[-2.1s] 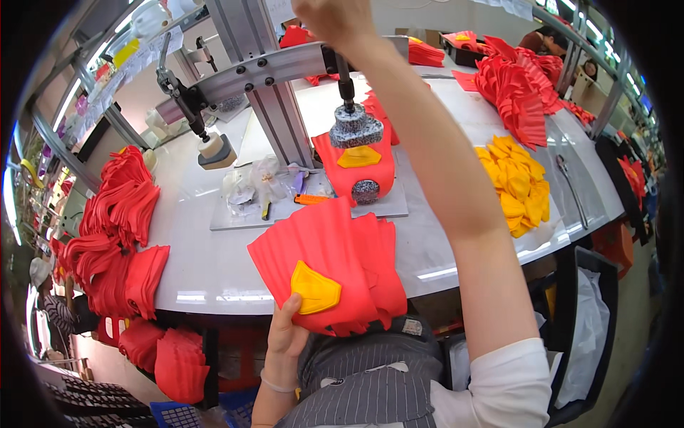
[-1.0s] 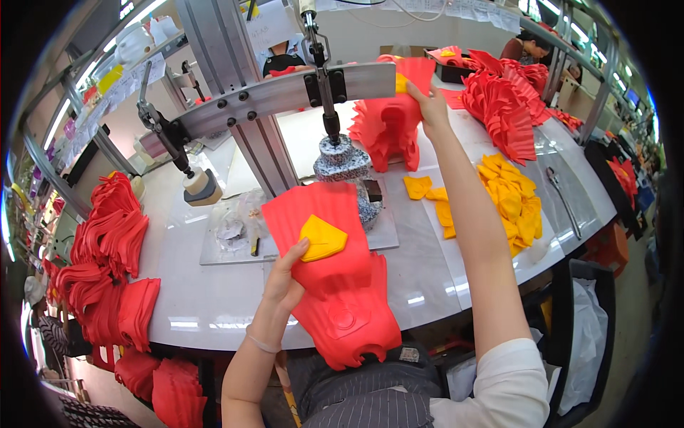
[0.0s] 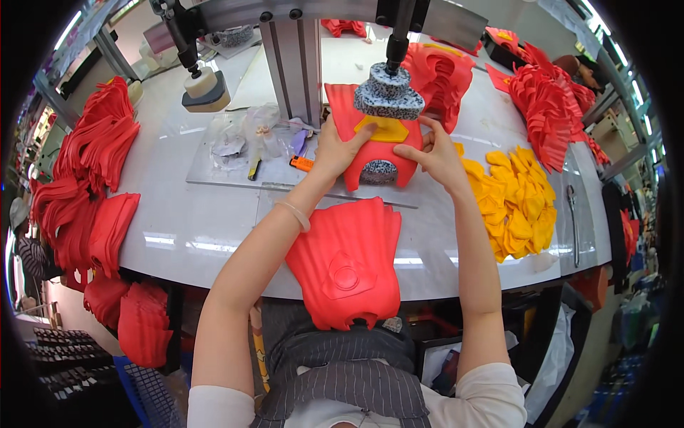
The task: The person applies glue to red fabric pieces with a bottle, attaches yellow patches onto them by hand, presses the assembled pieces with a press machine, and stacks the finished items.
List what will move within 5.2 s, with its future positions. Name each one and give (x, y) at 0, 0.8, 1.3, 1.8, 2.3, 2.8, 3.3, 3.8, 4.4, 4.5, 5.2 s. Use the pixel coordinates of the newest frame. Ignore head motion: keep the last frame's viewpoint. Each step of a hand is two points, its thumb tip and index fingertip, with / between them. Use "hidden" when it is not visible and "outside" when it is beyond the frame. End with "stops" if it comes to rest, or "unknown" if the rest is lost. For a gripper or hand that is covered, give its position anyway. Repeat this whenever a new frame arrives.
translucent glue bottle: (543, 262) (543, 262) (543, 262) (543, 262) (543, 262) (548, 260) (425, 296) (421, 299) (537, 263) (544, 260) (534, 265)
white-wrapped press lever: hidden outside (397, 72) stops
left hand: (375, 124)/(354, 113) (335, 94)/(343, 89) (285, 172)/(297, 152) (297, 310)/(317, 295) (338, 298)/(342, 263) (339, 301)/(339, 266) (340, 304)/(337, 272) (341, 304)/(338, 272) (333, 304)/(333, 269) (331, 303)/(331, 267) (339, 307)/(339, 272)
right hand: (395, 145)/(417, 120) outside (385, 189)/(399, 162) (367, 301)/(362, 262) (489, 259)/(501, 251) (544, 258)/(551, 256) (425, 302)/(420, 281) (412, 305)/(418, 290) (529, 259)/(543, 258) (533, 258)/(547, 259) (435, 158)/(445, 147)

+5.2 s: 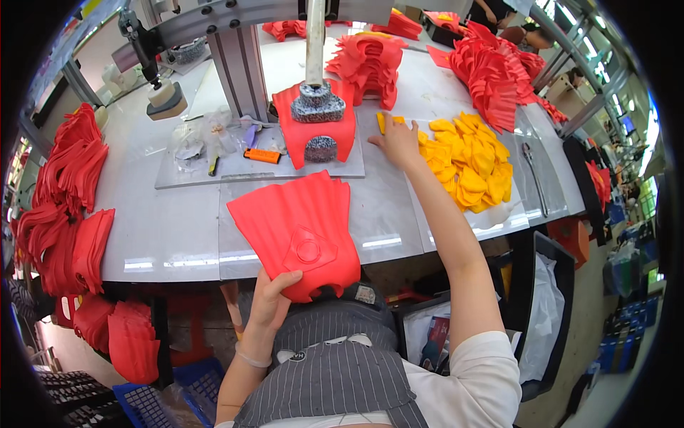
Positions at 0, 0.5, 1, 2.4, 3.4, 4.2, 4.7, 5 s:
red fabric piece with yellow patch: (317, 126) (317, 126) (317, 126) (317, 126) (317, 126) (353, 121) (389, 13) (361, 33)
red embossed fabric piece: (299, 235) (287, 234) (284, 236) (319, 231) hidden (247, 192) (258, 174) (276, 157)
yellow patch: (387, 122) (352, 198) (301, 250) (331, 268) hidden (254, 200) (264, 180) (281, 163)
white-wrapped press lever: (315, 41) (315, 41) (315, 41) (315, 41) outside outside outside hidden
stack of plain red fabric pieces: (301, 233) (290, 231) (286, 233) hidden hidden (301, 234) stops
left hand: (298, 272)/(296, 243) (302, 268)/(298, 238) (309, 275)/(303, 244) (318, 282)/(312, 248) unknown
right hand: (375, 132)/(384, 121) (381, 195)/(379, 173) (328, 246)/(322, 224) (337, 284)/(349, 221) outside (372, 124)/(391, 112) (384, 19)/(399, 27) (387, 55)/(397, 65)

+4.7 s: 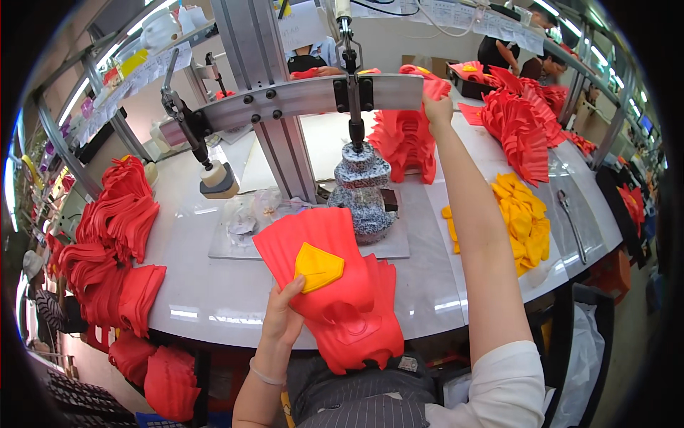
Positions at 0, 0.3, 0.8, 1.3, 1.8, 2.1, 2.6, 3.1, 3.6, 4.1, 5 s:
red fabric piece with yellow patch: (423, 83) (405, 110) stops
red embossed fabric piece: (313, 262) (331, 247) (364, 192) (368, 194) (363, 198) (363, 199) (360, 200) (362, 209) (358, 195) stops
yellow patch: (318, 266) (334, 252) (369, 197) (372, 194) (366, 194) (365, 193) (364, 192) hidden hidden hidden hidden
white-wrapped press lever: (342, 7) hidden hidden hidden hidden hidden (365, 29) (352, 138) stops
left hand: (301, 276)/(304, 258) (316, 262)/(318, 245) (357, 199)/(345, 185) (354, 192)/(340, 180) (356, 193)/(350, 183) (355, 195)/(347, 183) (355, 193)/(344, 180) (320, 160)/(342, 165) (283, 229)/(287, 225) (284, 273)/(287, 265) (423, 138)/(410, 140)
right hand: (419, 89)/(433, 94) (427, 131)/(437, 138) (384, 204)/(395, 183) (384, 205)/(399, 188) (378, 209)/(400, 190) (383, 199)/(402, 179) outside (337, 143)/(323, 129) (348, 234)/(341, 224) (319, 231)/(323, 230) (433, 133)/(437, 133)

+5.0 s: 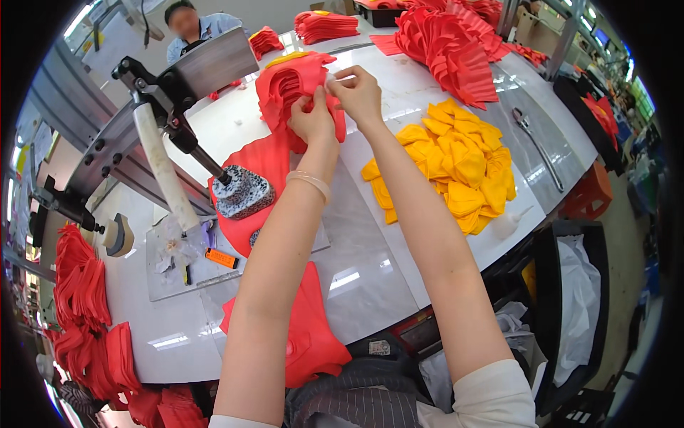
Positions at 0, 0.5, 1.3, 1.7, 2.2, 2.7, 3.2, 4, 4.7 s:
small whitish wiping wad: (331, 83) (334, 83) (333, 98) hidden hidden hidden hidden hidden hidden
left hand: (320, 92)/(308, 98) (316, 97)/(306, 104) (311, 97)/(303, 101) (321, 108)/(306, 105) (317, 110)/(306, 107) (316, 111)/(307, 107) (314, 110)/(314, 106) stops
right hand: (330, 82)/(337, 80) (330, 81)/(338, 83) (333, 98)/(339, 99) (333, 114)/(340, 113) (333, 103)/(339, 103) (330, 108)/(334, 107) (331, 119)/(337, 119) (326, 113)/(327, 113) (329, 118)/(329, 117)

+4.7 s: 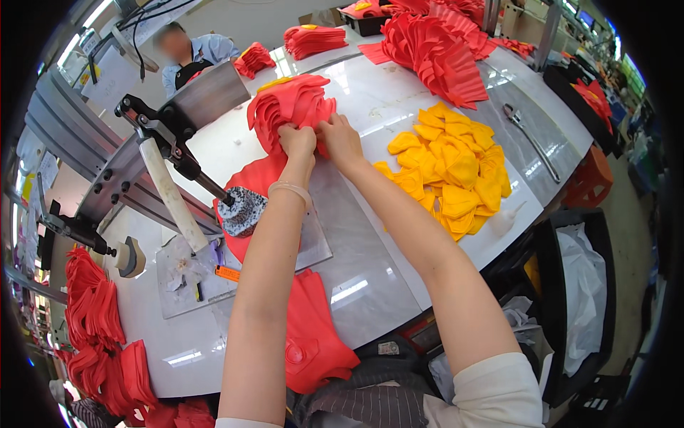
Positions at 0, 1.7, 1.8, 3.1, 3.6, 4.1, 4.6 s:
stack of red pieces with yellow patches: (291, 110) (294, 114) (288, 116) (323, 123) (334, 128) (255, 70) (254, 140)
small whitish wiping wad: hidden (358, 208) (354, 223) hidden hidden (209, 334) (209, 334)
left hand: (304, 131)/(296, 126) (319, 129)/(303, 125) (321, 130)/(302, 126) (244, 133)/(256, 135) (259, 110)/(265, 108) (227, 118)/(225, 112) (210, 157)/(196, 153)
right hand: (322, 135)/(322, 133) (345, 210)/(345, 208) (345, 239)/(343, 235) (301, 79)/(339, 85) (319, 96)/(337, 120) (284, 71)/(275, 81) (244, 123)/(256, 144)

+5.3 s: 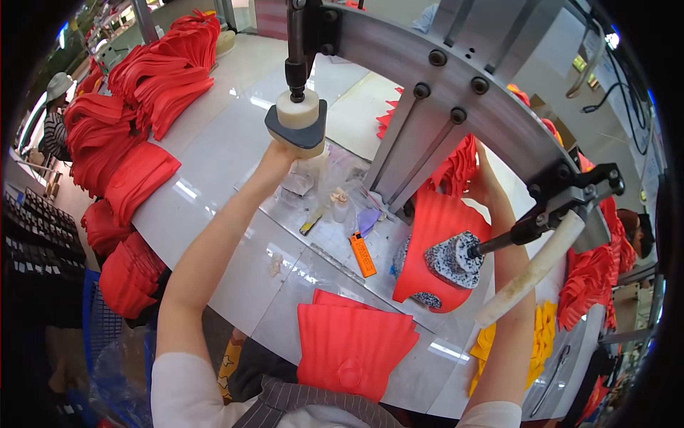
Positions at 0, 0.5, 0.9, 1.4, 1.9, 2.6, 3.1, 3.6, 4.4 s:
translucent glue bottle: (498, 403) (498, 403) (498, 403) (498, 403) (498, 403) (506, 396) (429, 414) (391, 414) (496, 403)
stack of red pieces with yellow patches: (449, 160) (418, 118) (388, 114) (398, 102) stops
left hand: (304, 140)/(313, 134) (402, 98)/(406, 106) (337, 106)/(347, 105) (258, 250)/(264, 240) (320, 393)/(310, 364) (318, 389)/(325, 355) (332, 390)/(337, 355) unknown
right hand: (480, 142)/(453, 155) (462, 138)/(441, 140) (422, 150)/(417, 152) (508, 313)/(517, 289) (375, 411)/(393, 395) (500, 394)/(512, 397) (433, 422)/(439, 405) (382, 418)/(398, 408) (495, 404)/(504, 402)

